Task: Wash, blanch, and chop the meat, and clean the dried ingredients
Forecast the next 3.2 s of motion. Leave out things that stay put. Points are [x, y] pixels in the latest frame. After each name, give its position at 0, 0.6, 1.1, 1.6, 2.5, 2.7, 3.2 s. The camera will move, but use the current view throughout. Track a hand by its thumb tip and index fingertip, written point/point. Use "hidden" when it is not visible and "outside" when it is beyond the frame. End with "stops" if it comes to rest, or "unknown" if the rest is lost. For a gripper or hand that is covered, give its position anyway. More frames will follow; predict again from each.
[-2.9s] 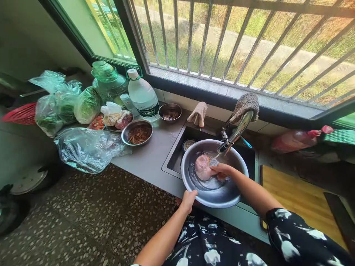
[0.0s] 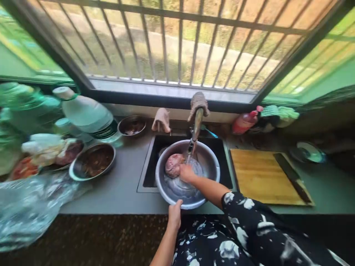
large metal basin: [187, 174] [192, 174] [193, 174] [197, 176] stops
piece of raw meat: [175, 165] [180, 163] [190, 164] [189, 165] stops
left hand: [183, 200]/[183, 202] [185, 199]/[184, 204] [185, 201]/[184, 204] [186, 204]/[186, 204] stops
right hand: [182, 174]/[182, 169] [178, 166]/[184, 160] [179, 175]/[178, 161] [179, 162]/[182, 161] unknown

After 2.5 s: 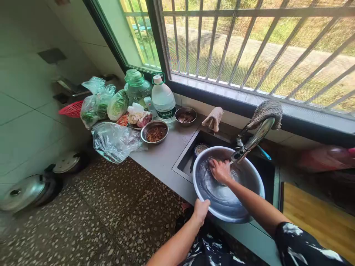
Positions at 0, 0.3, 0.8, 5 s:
large metal basin: [229, 184] [228, 185] [230, 186] [234, 191]
piece of raw meat: [219, 171] [218, 171] [218, 171] [228, 177]
left hand: [209, 203]/[209, 203] [208, 204]/[208, 205] [209, 205]/[211, 202] [207, 193]/[206, 189]

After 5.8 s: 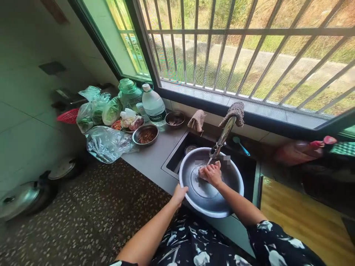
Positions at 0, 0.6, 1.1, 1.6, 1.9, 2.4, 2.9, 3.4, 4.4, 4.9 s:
left hand: [188, 190]/[188, 186] [189, 192]/[189, 187] [189, 188]/[189, 182] stops
right hand: [204, 173]/[205, 171] [203, 176]/[203, 170] [207, 167]/[202, 162] [209, 170]/[206, 168] [209, 168]/[207, 166] [205, 170]/[204, 169] [208, 170]/[209, 168] [208, 177]/[202, 169] [210, 173]/[204, 168] [210, 174]/[204, 166]

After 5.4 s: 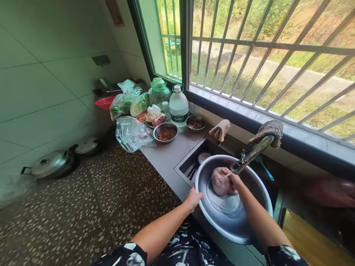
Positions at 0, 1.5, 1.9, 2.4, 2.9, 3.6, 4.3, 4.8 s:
large metal basin: [233, 198] [222, 195] [220, 193] [220, 192] [219, 192] [219, 193] [217, 195] [194, 172]
piece of raw meat: [222, 181] [223, 187] [221, 182] [221, 179] [221, 175] [220, 179] [217, 181] [199, 163]
left hand: [203, 196]/[202, 190] [197, 196]/[197, 189] [196, 197]/[196, 190] [199, 199]/[199, 193] [199, 201]/[198, 196] [198, 207]/[197, 202] [195, 209]/[194, 204] [173, 188]/[173, 184]
right hand: [224, 172]/[221, 173] [215, 186]/[217, 174] [222, 176]/[222, 176] unknown

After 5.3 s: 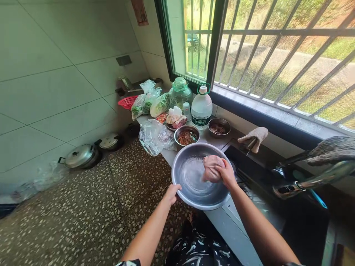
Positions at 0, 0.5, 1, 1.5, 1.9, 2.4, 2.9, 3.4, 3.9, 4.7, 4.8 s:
piece of raw meat: [212, 168] [203, 169] [206, 160] [204, 161] [203, 161] [203, 164] [201, 176] [214, 181] [287, 228] outside outside
left hand: [182, 189]/[181, 186] [189, 179]/[186, 162] [201, 166]/[200, 164] [201, 166]/[198, 161] [200, 166]/[198, 164] [198, 166]/[199, 158] [196, 176]/[198, 170] [206, 184]/[210, 177] [280, 225]/[283, 222] unknown
right hand: [217, 167]/[219, 158] [213, 166]/[212, 165] [211, 170]/[209, 161] [207, 173]/[206, 155] [206, 168]/[206, 167] [206, 165]/[205, 159] [209, 175]/[205, 172] [222, 185]/[220, 178] outside/[315, 256] outside outside

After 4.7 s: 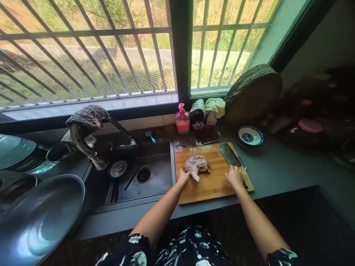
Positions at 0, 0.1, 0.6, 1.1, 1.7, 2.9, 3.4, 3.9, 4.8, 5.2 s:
piece of raw meat: [191, 169] [197, 168] [197, 163] [198, 164] [199, 171] [196, 174] stops
cleaver with dark handle: [230, 156] [230, 157] [228, 160] [224, 160] [215, 154] [198, 158] [197, 162] [196, 163] [189, 163] [187, 161]
right hand: [226, 172]/[229, 169] [231, 173]/[235, 169] [234, 173]/[235, 173] [228, 176]/[230, 175] [223, 167]/[225, 168] [210, 164]/[212, 167] [211, 169]/[211, 170] [210, 169]/[209, 171] [204, 170]/[203, 170] [202, 170]/[201, 170]

